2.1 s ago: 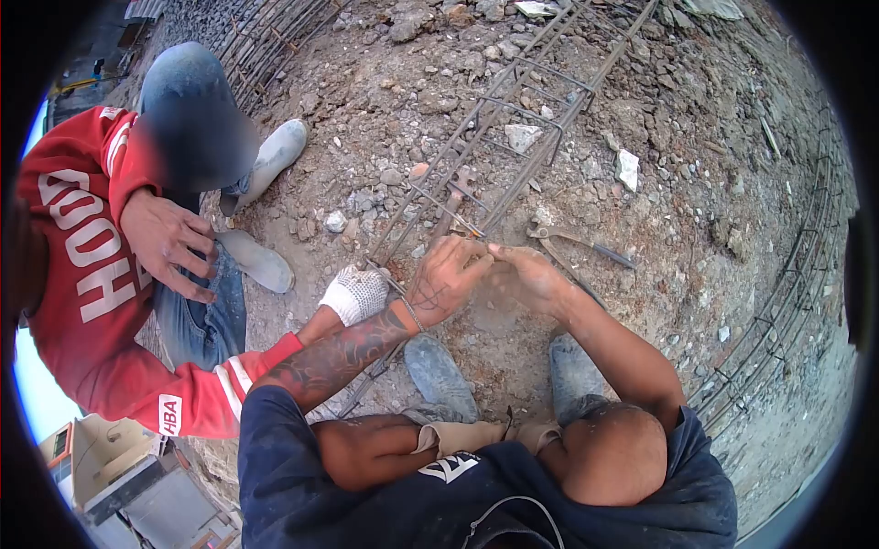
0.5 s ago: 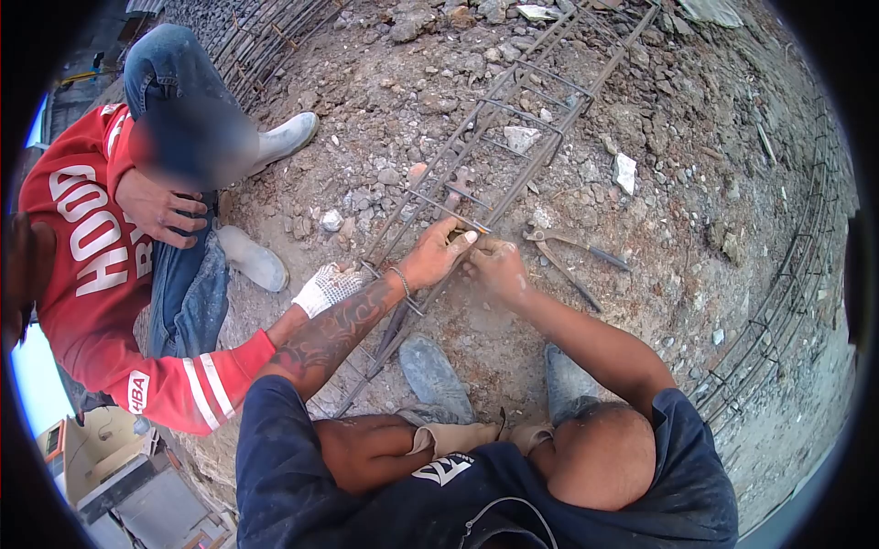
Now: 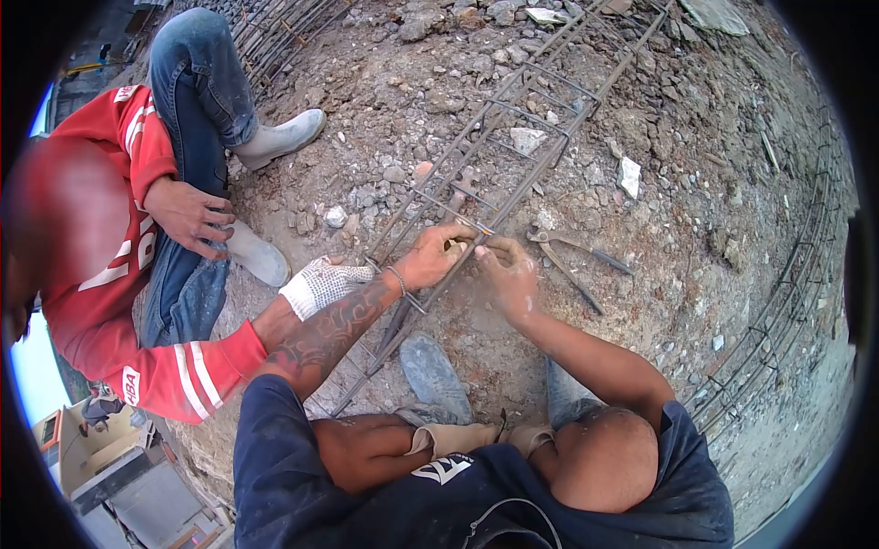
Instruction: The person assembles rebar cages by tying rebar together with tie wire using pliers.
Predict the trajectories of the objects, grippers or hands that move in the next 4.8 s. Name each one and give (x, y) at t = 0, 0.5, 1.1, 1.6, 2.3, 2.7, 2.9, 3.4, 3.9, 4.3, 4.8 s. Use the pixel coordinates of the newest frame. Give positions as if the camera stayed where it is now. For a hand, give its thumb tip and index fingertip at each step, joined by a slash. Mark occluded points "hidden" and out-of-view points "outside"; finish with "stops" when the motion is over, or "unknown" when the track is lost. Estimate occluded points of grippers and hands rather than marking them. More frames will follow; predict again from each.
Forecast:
thin tie wire: (477, 240) (474, 243) (469, 247) (464, 249) (465, 246) (469, 243) (466, 243) (473, 246) (472, 246) (476, 241) (457, 234)
left hand: (466, 247)/(474, 239) (463, 258)/(470, 251) (453, 257)/(455, 249) (458, 258)/(459, 253) (448, 249)/(441, 246) (456, 238)/(449, 231) (455, 242)/(447, 234) (464, 257)/(465, 240) (464, 253)/(466, 243) (465, 247)/(465, 238) (446, 226)/(448, 232)
right hand: (482, 248)/(482, 248) (479, 251)/(482, 249) (479, 251)/(482, 251) (474, 259)/(480, 249) (475, 265)/(482, 250) (472, 257)/(479, 251) (469, 259)/(478, 247) (475, 255)/(477, 244) (479, 260)/(480, 251) (491, 256)/(493, 254) (541, 274)/(548, 247)

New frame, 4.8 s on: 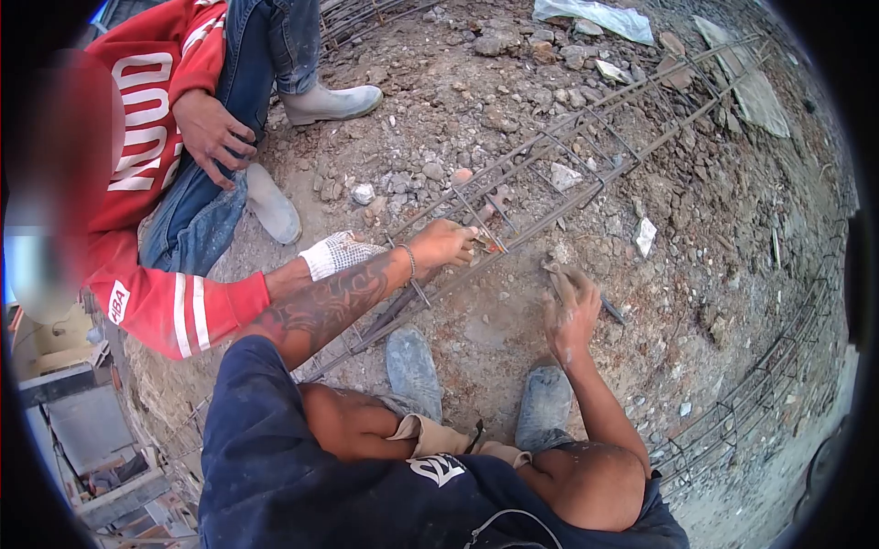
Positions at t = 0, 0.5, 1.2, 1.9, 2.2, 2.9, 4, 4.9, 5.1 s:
steel tying pliers: (582, 285) (577, 293) (493, 357) (478, 349) (504, 354) (456, 318) (473, 306) (405, 168) (374, 174)
long partly tied rebar cage: (511, 199) (526, 191) (491, 212) (510, 240) (510, 240) (510, 240) (510, 240) (418, 254) (396, 264)
left hand: (475, 232)/(473, 239) (537, 167)/(536, 159) (381, 351)/(377, 329) (420, 319)/(418, 306) (414, 294)/(402, 273) (344, 315)/(349, 315) (345, 333)/(329, 329) (361, 251)/(340, 236) (379, 207)/(350, 180)
right hand: (547, 301)/(560, 278) (571, 322)/(584, 306) (506, 373)/(510, 356) (493, 380)/(495, 362) (521, 388)/(522, 369) (449, 358)/(456, 347) (486, 350)/(483, 333) (409, 159)/(408, 160) (380, 172)/(382, 166)

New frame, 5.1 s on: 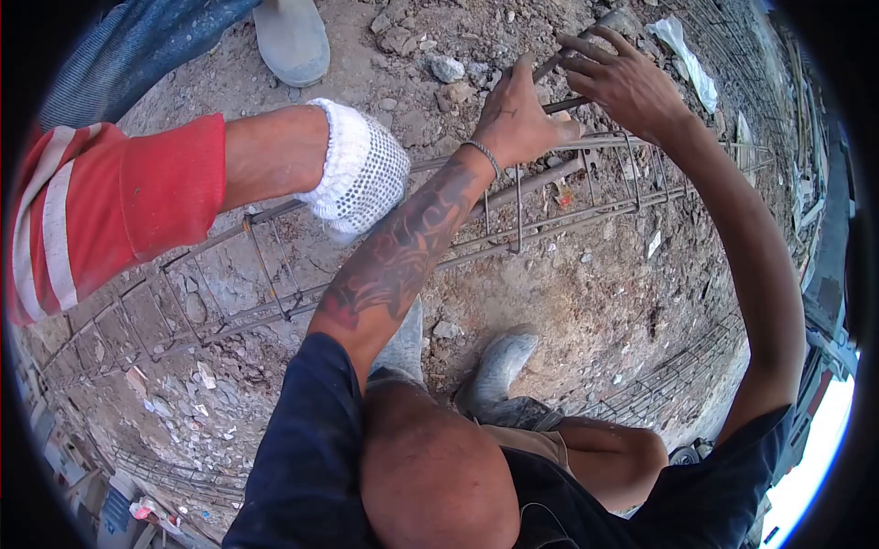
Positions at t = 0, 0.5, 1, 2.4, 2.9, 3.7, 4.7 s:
steel tying pliers: (560, 80) (493, 64) (476, 67) (605, 114) (500, 84) (491, 93) (607, 183)
left hand: (571, 126)/(530, 63) (537, 79)/(514, 79) (517, 79)/(499, 81) (545, 112)/(541, 102) (477, 67)/(495, 82) (488, 95)/(497, 89) (525, 139)/(515, 136)
right hand: (584, 89)/(576, 81) (503, 13)/outside (453, 11)/outside (688, 82)/(640, 72) (489, 7)/outside (420, 20)/(448, 37) (685, 209)/(668, 199)

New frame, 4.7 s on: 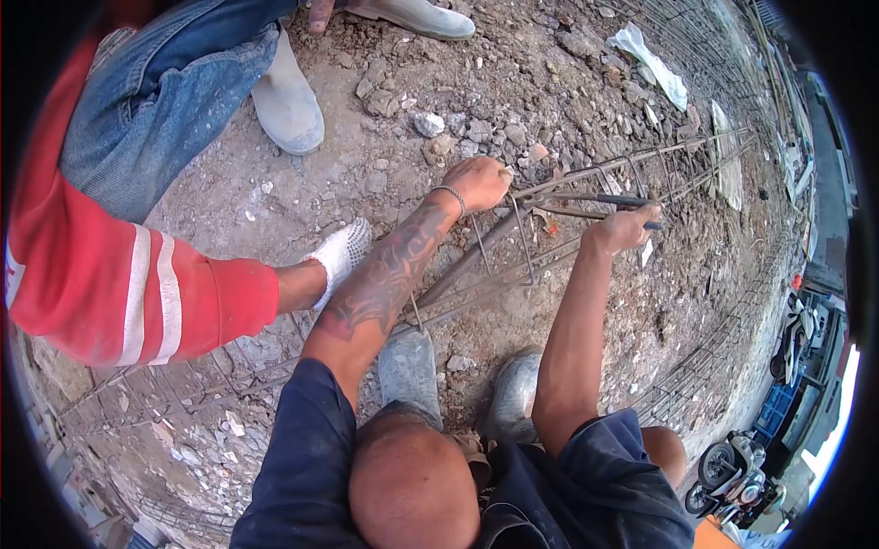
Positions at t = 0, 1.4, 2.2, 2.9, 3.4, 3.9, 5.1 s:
steel tying pliers: (584, 206) (590, 297) (592, 298) (625, 284) hidden (789, 257) (770, 241)
long partly tied rebar cage: (536, 231) (569, 218) (514, 221) stops
left hand: (504, 180)/(496, 178) (508, 201)/(502, 197) (477, 173)/(477, 176) (638, 252)/(618, 235) (839, 337)/(822, 317) (793, 230)/(783, 230) unknown
right hand: (659, 214)/(643, 209) (643, 314)/(632, 303) (638, 307)/(624, 296) (656, 273)/(638, 277) unknown

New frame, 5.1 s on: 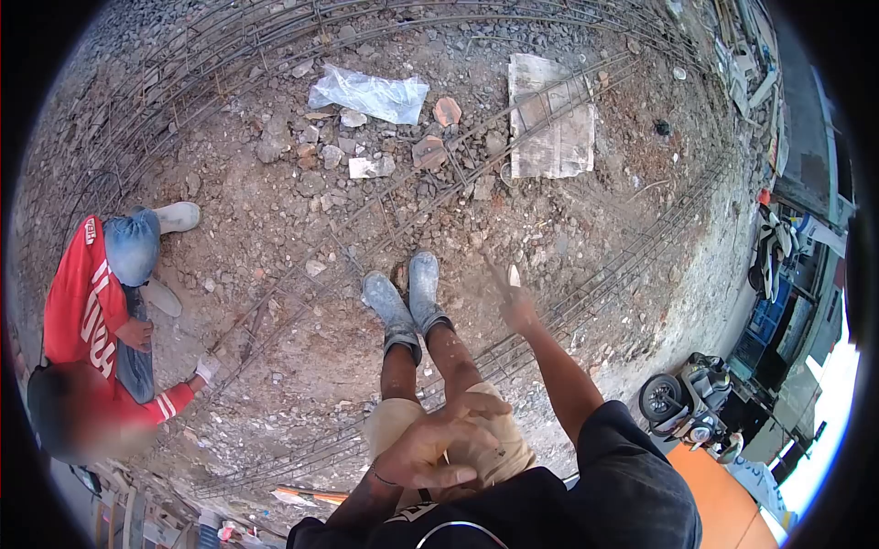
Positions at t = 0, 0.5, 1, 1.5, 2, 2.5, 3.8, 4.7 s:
steel tying pliers: (497, 280) (580, 363) (588, 146) (554, 139) (610, 156) (611, 155) hidden (753, 477)
long partly tied rebar cage: (343, 247) (343, 247) (343, 247) (397, 211) (407, 210) (424, 241) hidden (508, 379)
left hand: (466, 471)/(481, 456) outside (540, 162)/(523, 147) (507, 163)/(496, 156) (520, 153)/(509, 149) (536, 180)/(528, 180) unknown
right hand: (501, 305)/(509, 289) (572, 367)/(579, 359) (592, 167)/(592, 160) (571, 150)/(564, 141) (604, 171)/(604, 175) (608, 162)/(608, 168) unknown

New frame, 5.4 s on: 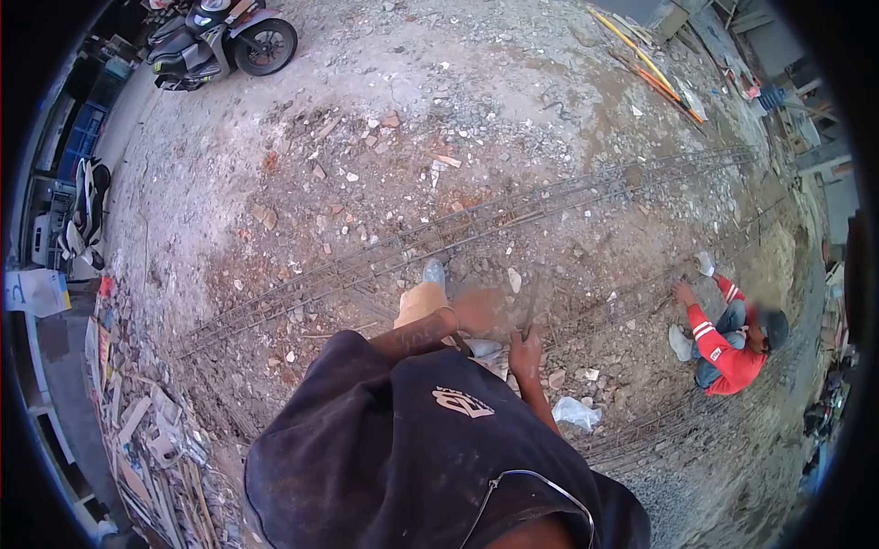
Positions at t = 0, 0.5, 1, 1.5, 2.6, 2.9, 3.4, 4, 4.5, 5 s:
steel tying pliers: (529, 316) (481, 222) (433, 140) (452, 116) (394, 121) (390, 160) (398, 150) (410, 104) (417, 84) (347, 82)
left hand: (508, 317)/(498, 297) (305, 134)/(331, 126) (180, 109)/(160, 76) (308, 27)/(297, 21) (404, 109)/(413, 113) (384, 156)/(394, 158) (398, 146)/(399, 156) (410, 107)/(409, 114) (409, 98)/(409, 103) (359, 129)/(362, 136)
right hand: (514, 333)/(522, 329) (504, 298)/(506, 308) (435, 154)/(443, 150) (455, 113)/(461, 113) (411, 110)/(409, 107) (356, 106)/(358, 120) (368, 105)/(374, 116) (398, 37)/(393, 58) unknown

